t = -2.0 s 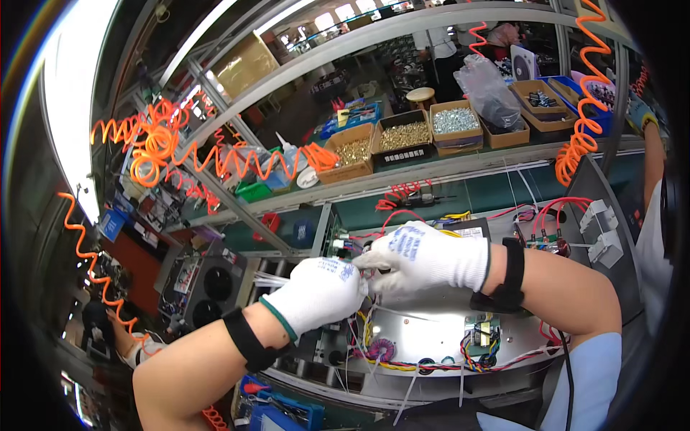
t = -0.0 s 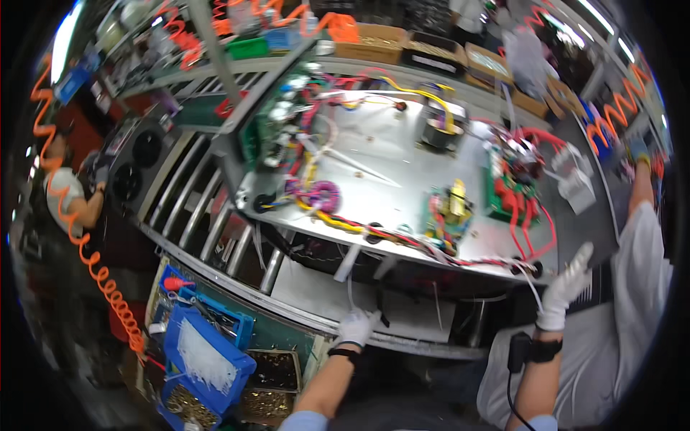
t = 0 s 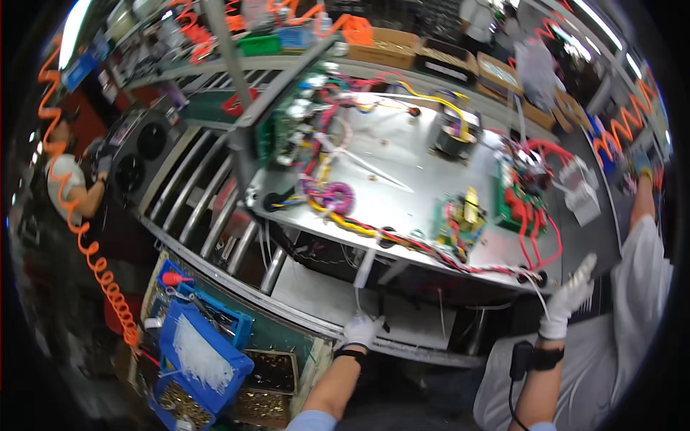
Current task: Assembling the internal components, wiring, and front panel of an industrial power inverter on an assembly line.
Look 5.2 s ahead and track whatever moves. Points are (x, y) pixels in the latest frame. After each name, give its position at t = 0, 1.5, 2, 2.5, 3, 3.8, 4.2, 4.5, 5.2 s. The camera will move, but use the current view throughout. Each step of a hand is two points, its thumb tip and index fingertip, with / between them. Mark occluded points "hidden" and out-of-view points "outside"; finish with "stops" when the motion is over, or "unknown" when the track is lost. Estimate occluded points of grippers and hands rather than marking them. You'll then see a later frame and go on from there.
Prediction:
open metal inverter chassis: (404, 185) (408, 191) (417, 191) (431, 186) (423, 183) (404, 193) (436, 189) (468, 189) (451, 201)
bunch of white zip ties: (359, 315) hidden hidden hidden hidden hidden hidden (293, 108) (290, 93)
left hand: (381, 315)/(369, 314) (284, 314)/(274, 313) (243, 170)/(257, 173) (242, 211)/(264, 228) (236, 241)/(248, 242) (245, 319)/(270, 309) (402, 365)/(398, 361) (310, 114)/(303, 107) (297, 97)/(290, 99)
right hand: (587, 258)/(589, 251) (558, 177)/(549, 190) (563, 207)/(546, 190) (548, 173)/(526, 163) (416, 336)/(450, 295) (486, 361)/(493, 307) (557, 266)/(561, 252) (505, 362)/(584, 307) (507, 351)/(567, 323)

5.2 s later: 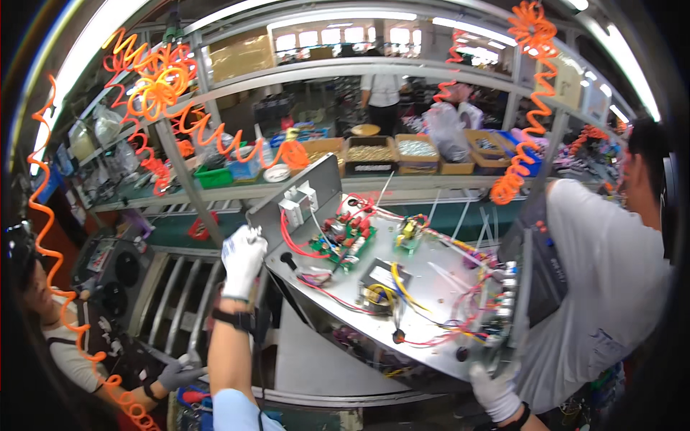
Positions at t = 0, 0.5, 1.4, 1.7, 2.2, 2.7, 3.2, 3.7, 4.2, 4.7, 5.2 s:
open metal inverter chassis: (397, 280) (386, 277) (384, 274) (402, 269) stops
bunch of white zip ties: (252, 237) (259, 301) (216, 353) (415, 408) (441, 398) (476, 341) (458, 250) (461, 265) (460, 268) (464, 256) (469, 263)
white zip tie: hidden hidden hidden hidden hidden (496, 334) (483, 265) (480, 271) (484, 266) (484, 266) (487, 273)
left hand: (259, 240)/(254, 242) (287, 282)/(288, 270) (215, 355)/(200, 322) (408, 402)/(417, 393) (428, 393)/(436, 390) (468, 336)/(473, 330) (450, 262)/(440, 258) (473, 272)/(469, 282) (476, 272)/(481, 280) (472, 259)/(471, 262) (477, 272)/(480, 276)
right hand: (480, 363)/(521, 323) (509, 304)/(516, 282) (509, 297)/(521, 273) (437, 410)/(440, 385) (462, 384)/(460, 373) (499, 340)/(500, 327) (482, 309)/(493, 286) (475, 302)/(485, 283) (490, 281)/(503, 267) (493, 273)/(496, 275) (496, 278)/(494, 275)

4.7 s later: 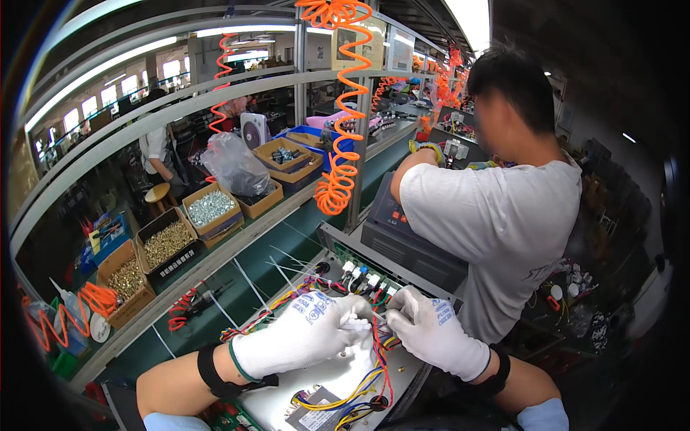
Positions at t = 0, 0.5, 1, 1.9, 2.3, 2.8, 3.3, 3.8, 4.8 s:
bunch of white zip ties: (350, 325) (361, 327) (362, 332) (370, 322) (359, 321) (406, 324) (306, 304) (332, 337) hidden
white zip tie: (378, 317) (389, 323) (392, 319) (387, 319) (395, 307) (407, 302) (421, 296) stops
white zip tie: hidden hidden hidden hidden hidden hidden (452, 301) (361, 334) (388, 340)
left hand: (362, 325)/(361, 324) (380, 334)/(382, 328) (376, 337)/(376, 337) (383, 321)/(389, 308) (362, 321)/(381, 307) (416, 319)/(418, 292) (339, 310)/(351, 291) (344, 347)/(344, 334) (382, 361)/(375, 369)
right hand: (393, 315)/(394, 311) (403, 321)/(395, 314) (405, 320)/(399, 311) (399, 333)/(390, 319) (417, 300)/(408, 295) (428, 330)/(428, 307) (483, 300)/(482, 298) (382, 382)/(371, 366) (402, 342)/(387, 344)

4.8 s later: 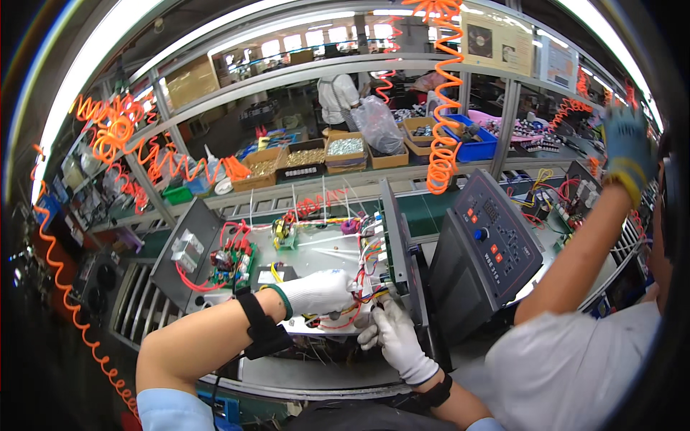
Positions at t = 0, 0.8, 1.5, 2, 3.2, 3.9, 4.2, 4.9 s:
bunch of white zip ties: hidden hidden (353, 296) (355, 301) (366, 322) (368, 322) (373, 319) (374, 316)
white zip tie: (369, 297) (373, 271) (372, 290) (374, 293) (387, 312) (381, 309) (377, 303) (391, 301)
left hand: (348, 305)/(340, 307) (349, 272)/(343, 271) (367, 301)/(367, 297) (367, 308)/(381, 291) (371, 314)/(363, 306) (372, 312)/(366, 302) stops
right hand: (374, 308)/(367, 302) (380, 295)/(374, 294) (393, 307)/(390, 300) (395, 309)/(393, 300) (408, 325)/(406, 319) (385, 325)/(390, 310) (368, 327)/(379, 302) (385, 326)/(392, 303)

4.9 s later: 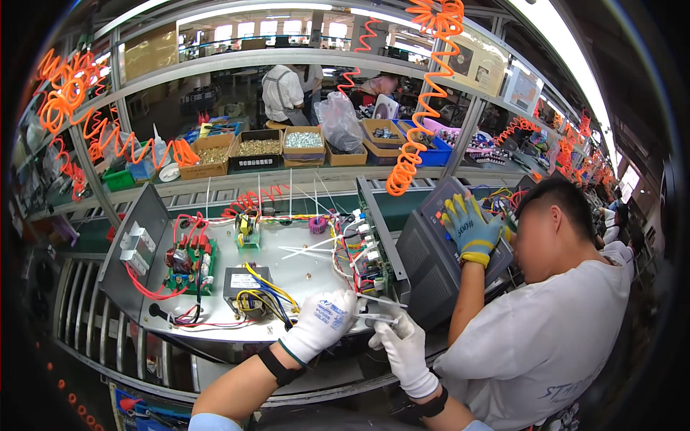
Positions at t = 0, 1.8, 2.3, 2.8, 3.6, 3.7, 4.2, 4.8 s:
bunch of white zip ties: (354, 317) (279, 367) (301, 364) (309, 373) (297, 362) (302, 362) (314, 359) (305, 357)
white zip tie: (379, 301) (363, 322) stops
white zip tie: hidden (384, 392) (319, 343) (324, 358) (309, 343) (314, 336) (315, 330) (321, 333)
left hand: (352, 309)/(347, 304) (296, 370)/(305, 359) (312, 365)/(320, 363) (313, 377)/(321, 375) (307, 357)/(315, 353) (313, 354)/(321, 349) (321, 341)/(327, 344) (307, 339)/(317, 331)
right hand: (375, 326)/(377, 302) (386, 355)/(384, 357) (335, 345)/(332, 309) (352, 336)/(341, 308) (328, 329)/(316, 303) (327, 330)/(314, 300) (320, 311)/(317, 310) (329, 344)/(328, 335)

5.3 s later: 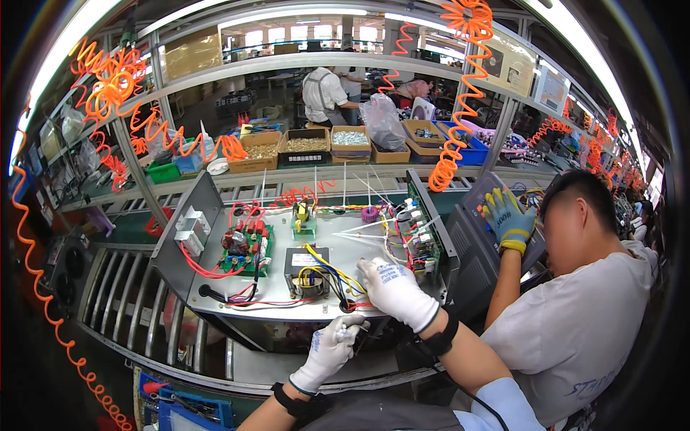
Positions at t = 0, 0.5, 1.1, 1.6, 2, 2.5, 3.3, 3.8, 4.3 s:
bunch of white zip ties: (343, 337) (346, 326) (350, 335) (349, 336) (353, 344) (352, 353) (361, 358) (307, 348) (332, 369)
white zip tie: (358, 312) (361, 307) (362, 307) (359, 306) (363, 327) (365, 304) (357, 306) (362, 319) (344, 315)
left hand: (354, 327)/(362, 321) (358, 319)/(361, 312) (358, 325)/(359, 314) (357, 328)/(359, 313) (361, 328)/(368, 308) (364, 333)/(370, 316) (372, 347)/(381, 341) (319, 326)/(332, 312) (345, 360)/(353, 359)
right hand: (367, 280)/(365, 272) (373, 310)/(374, 305) (369, 311)/(367, 305) (368, 318)/(364, 312) (377, 343)/(373, 331) (378, 306)/(376, 298) (357, 314)/(354, 291) (372, 328)/(371, 302) (339, 360)/(325, 348)

